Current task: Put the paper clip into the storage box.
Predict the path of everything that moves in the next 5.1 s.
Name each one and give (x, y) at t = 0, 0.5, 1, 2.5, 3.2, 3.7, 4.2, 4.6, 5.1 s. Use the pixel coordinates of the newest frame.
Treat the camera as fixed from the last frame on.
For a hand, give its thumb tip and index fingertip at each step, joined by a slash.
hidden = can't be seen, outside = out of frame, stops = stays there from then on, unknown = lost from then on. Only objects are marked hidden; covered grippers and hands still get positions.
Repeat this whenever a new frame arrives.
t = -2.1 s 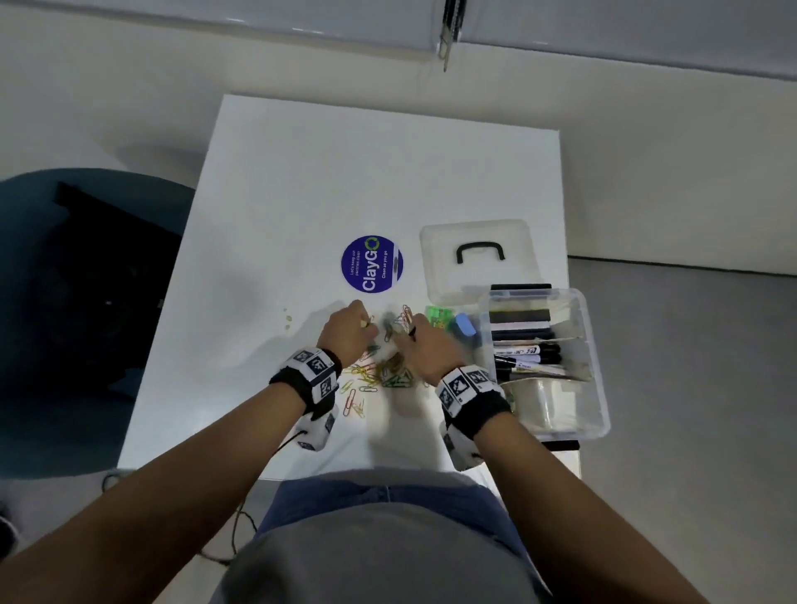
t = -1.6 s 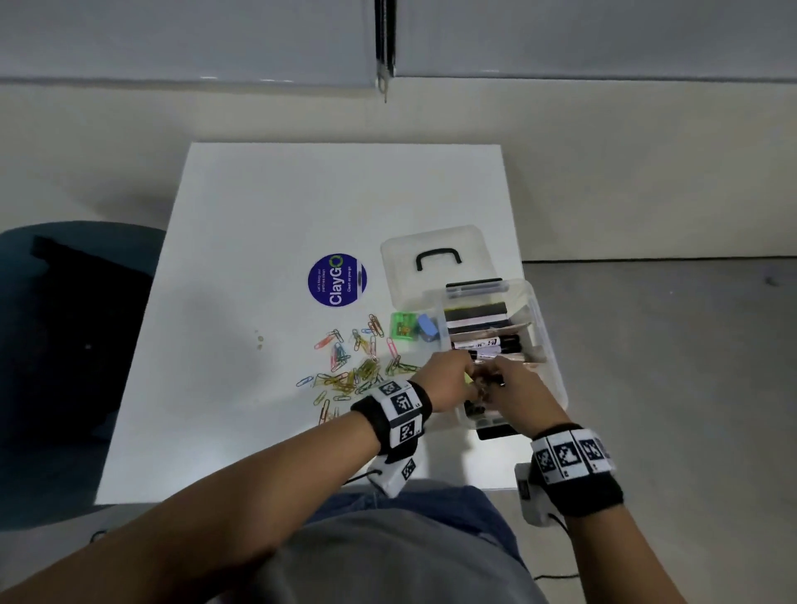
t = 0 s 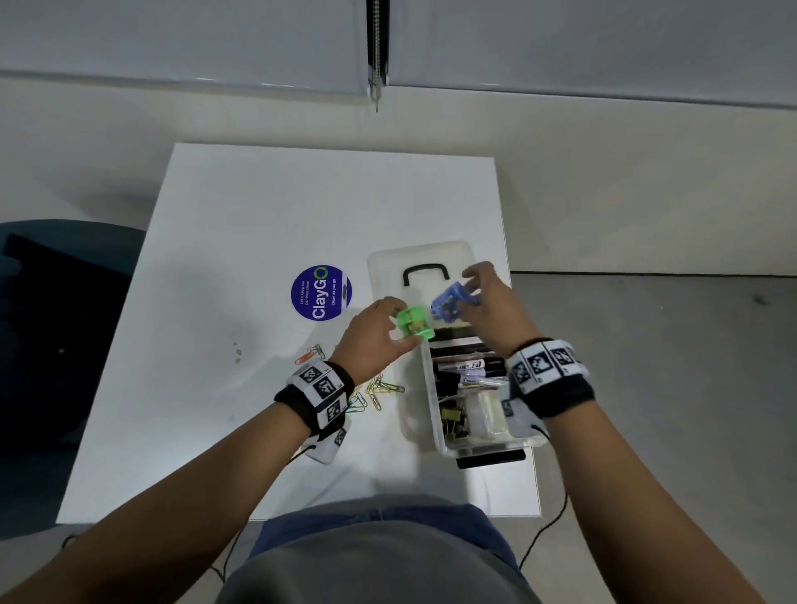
green pencil sharpener: (415, 323) (447, 350) (442, 343) (431, 340) stops
blue pencil sharpener: (451, 301) (461, 338) stops
bunch of colored paper clips: (371, 392) (371, 392) (371, 392) (371, 392) (297, 390) (311, 389) (320, 396) (472, 391) (496, 399)
left hand: (419, 340)/(406, 312) (430, 339)/(434, 338) (434, 340)/(439, 327) (299, 444)/(286, 391) (325, 419)/(324, 355) (307, 403)/(311, 392) (308, 379)/(305, 378) (465, 395)/(466, 389) (471, 399)/(488, 380)
right hand: (458, 301)/(459, 280) (475, 336)/(461, 329) (464, 330)/(456, 320) (365, 378)/(364, 353) (346, 377)/(350, 351) (364, 399)/(355, 379) (363, 373)/(360, 370) (487, 389)/(488, 385) (518, 402)/(513, 386)

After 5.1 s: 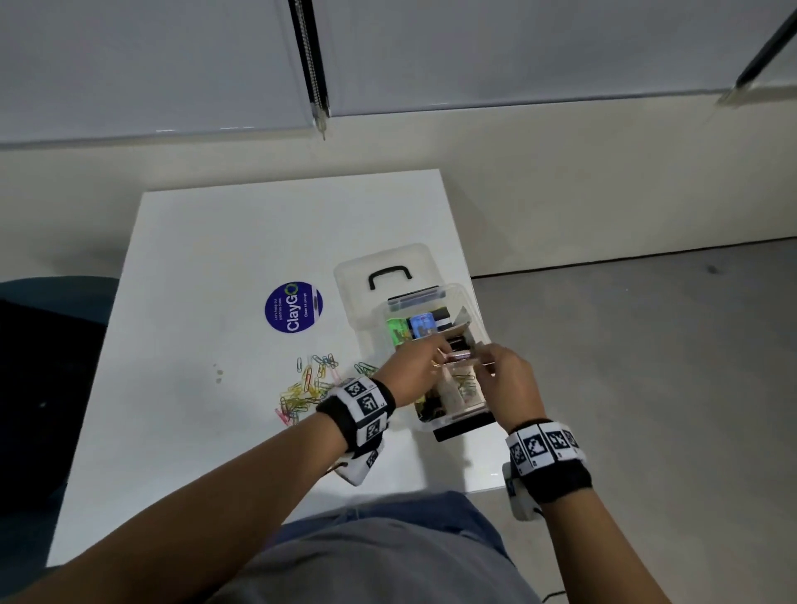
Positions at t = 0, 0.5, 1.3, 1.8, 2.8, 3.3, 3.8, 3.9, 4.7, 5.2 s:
bunch of colored paper clips: (311, 386) (308, 383) (314, 392) (319, 359) hidden hidden hidden hidden hidden hidden
bunch of colored paper clips: hidden hidden hidden (333, 401) (333, 401) (317, 388) (314, 396) (317, 394) (397, 356) (475, 376)
left hand: (437, 372)/(451, 353) (305, 434)/(291, 373) (292, 409)/(296, 399) (320, 366)/(323, 357) (377, 338)/(388, 330) (313, 416)/(316, 370) (318, 432)/(308, 384) (316, 423)/(314, 391) (361, 361)/(362, 357) (458, 379)/(472, 368)
right hand: (480, 368)/(474, 355) (337, 403)/(339, 360) (351, 400)/(348, 380) (371, 363)/(367, 348) (408, 352)/(400, 344) (333, 386)/(331, 353) (331, 410)/(324, 385) (332, 403)/(326, 388) (396, 359)/(396, 354) (482, 384)/(483, 376)

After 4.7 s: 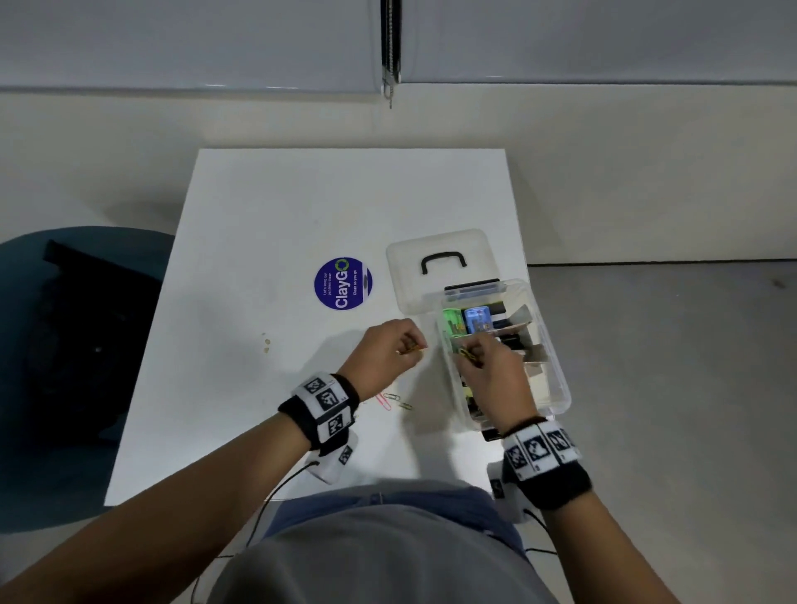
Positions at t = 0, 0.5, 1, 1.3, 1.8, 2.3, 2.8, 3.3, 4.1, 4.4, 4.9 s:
bunch of colored paper clips: (461, 354) (537, 382) hidden hidden hidden hidden hidden hidden hidden hidden hidden
bunch of colored paper clips: (391, 401) (391, 401) (391, 401) (391, 401) (355, 374) (356, 376) (352, 383) (423, 339) hidden hidden hidden
left hand: (419, 353)/(421, 349) (517, 382)/(532, 373) (389, 348)/(394, 345) (351, 412)/(333, 385) (351, 378)/(347, 358) (354, 397)/(359, 379) (343, 383)/(348, 381) (411, 342)/(411, 337) (388, 339)/(385, 337) (337, 408)/(323, 393) (357, 379)/(354, 367)
right hand: (456, 355)/(457, 350) (540, 390)/(541, 381) (433, 361)/(428, 349) (379, 393)/(392, 382) (377, 390)/(388, 371) (381, 389)/(386, 364) (384, 386)/(381, 375) (441, 354)/(442, 356) (419, 364)/(412, 349) (396, 393)/(395, 379) (388, 370)/(382, 357)

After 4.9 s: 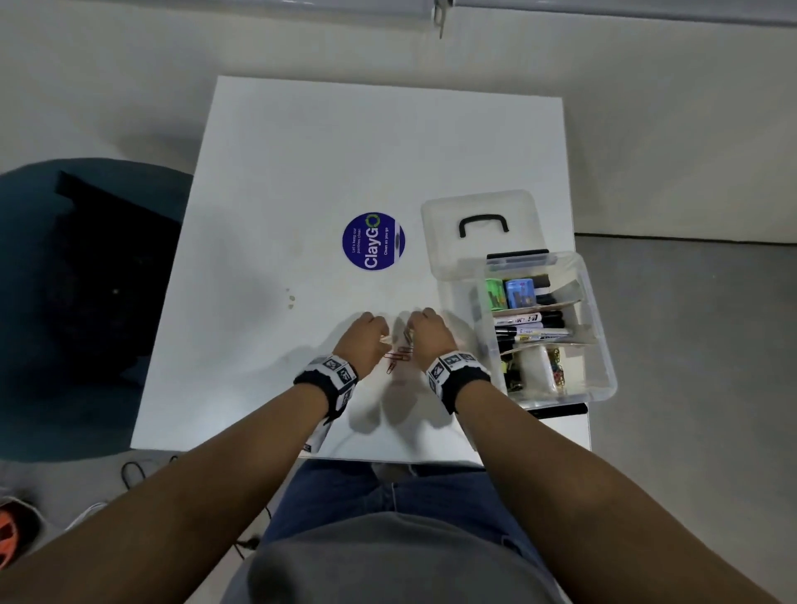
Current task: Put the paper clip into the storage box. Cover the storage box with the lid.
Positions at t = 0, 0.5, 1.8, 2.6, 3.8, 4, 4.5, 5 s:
clear plastic storage box: (544, 331) (544, 331) (544, 331) (530, 331) (526, 330) (520, 345) (412, 324) (408, 327)
bunch of colored paper clips: (400, 352) (398, 354) (543, 326) hidden hidden hidden hidden hidden
left hand: (386, 345)/(383, 332) (387, 364)/(391, 355) (502, 329)/(504, 325) (396, 370)/(401, 360) (585, 347)/(583, 351) (522, 290)/(542, 273) (374, 275)/(388, 264) (367, 270)/(384, 267)
right hand: (419, 338)/(413, 324) (409, 354)/(405, 347) (538, 335)/(545, 334) (606, 355)/(594, 334) (586, 356)/(574, 335) (576, 340)/(565, 324) (489, 259)/(491, 264) (508, 283)/(490, 263)

